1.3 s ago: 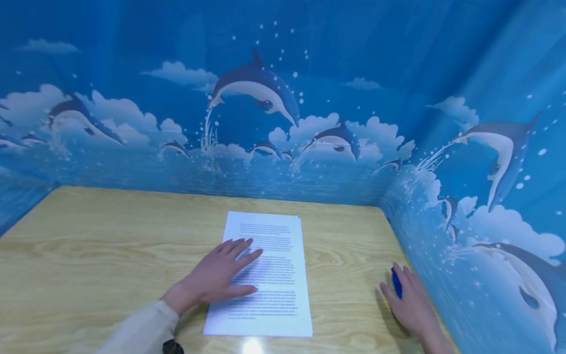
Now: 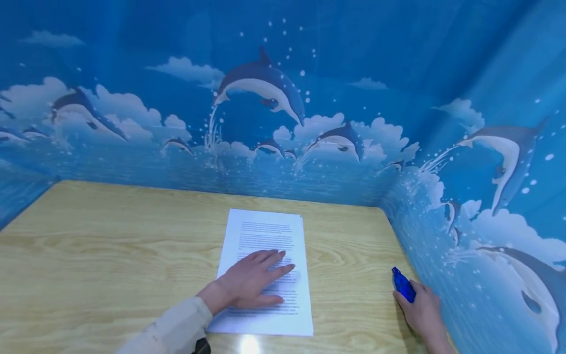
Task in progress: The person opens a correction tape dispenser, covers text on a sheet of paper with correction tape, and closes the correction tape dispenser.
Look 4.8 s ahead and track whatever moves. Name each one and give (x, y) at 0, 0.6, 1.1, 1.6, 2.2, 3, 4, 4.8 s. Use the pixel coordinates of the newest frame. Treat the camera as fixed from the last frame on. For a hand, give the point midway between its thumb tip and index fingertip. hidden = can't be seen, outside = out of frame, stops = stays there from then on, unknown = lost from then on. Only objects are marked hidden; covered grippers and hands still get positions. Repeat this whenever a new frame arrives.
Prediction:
blue correction tape dispenser: (404, 285) (396, 276) (364, 259) (321, 252) (289, 256) (283, 252) stops
left hand: (288, 283) (272, 267) (251, 260) (236, 259) unknown
right hand: (404, 287) (395, 278) (364, 260) (319, 253) (288, 257) (284, 251) stops

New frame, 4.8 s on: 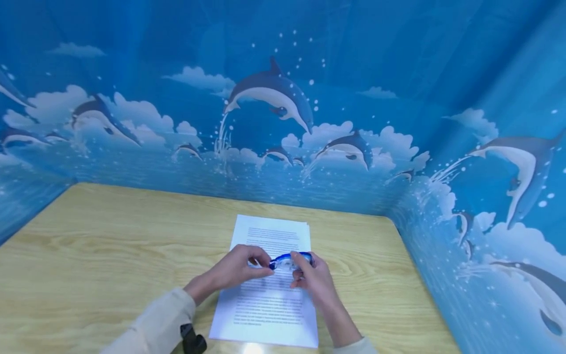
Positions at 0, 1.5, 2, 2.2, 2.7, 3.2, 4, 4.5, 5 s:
blue correction tape dispenser: (290, 261) (299, 257) (284, 230) (273, 221) (267, 219) (265, 220) (266, 220) (268, 220) (273, 221)
left hand: (272, 272) (244, 244) stops
right hand: (291, 256) (298, 247) (280, 223) (274, 213) (262, 214) (260, 214) (259, 216) (262, 217) (267, 218)

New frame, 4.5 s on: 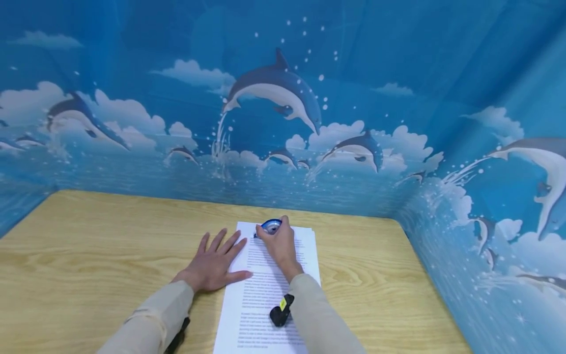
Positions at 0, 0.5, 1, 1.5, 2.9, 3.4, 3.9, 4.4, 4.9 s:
blue correction tape dispenser: (271, 227) (276, 228) (283, 228) (290, 230) (306, 232) (313, 233) (318, 234) (321, 234) (327, 234)
right hand: (264, 224) (270, 224) (276, 226) (285, 225) (303, 227) (308, 228) (315, 229) (317, 229) (328, 226)

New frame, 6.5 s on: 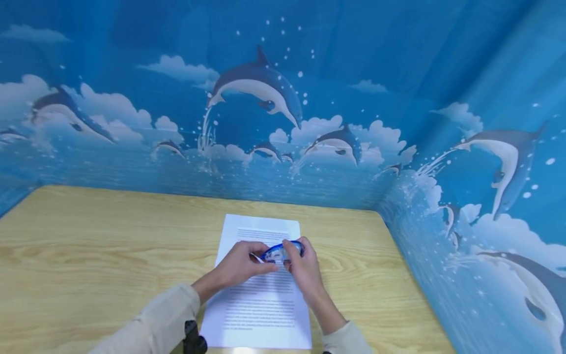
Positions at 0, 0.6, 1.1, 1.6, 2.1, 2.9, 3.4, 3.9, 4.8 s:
blue correction tape dispenser: (282, 253) (284, 255) (283, 261) (283, 267) (283, 266) (280, 260) (283, 255) (317, 244) (385, 266)
left hand: (276, 263) (267, 268) (265, 268) (266, 273) (263, 258) (234, 255) (227, 254) unknown
right hand: (286, 246) (290, 249) (286, 256) (282, 262) (283, 262) (280, 259) (279, 256) (312, 243) (380, 266)

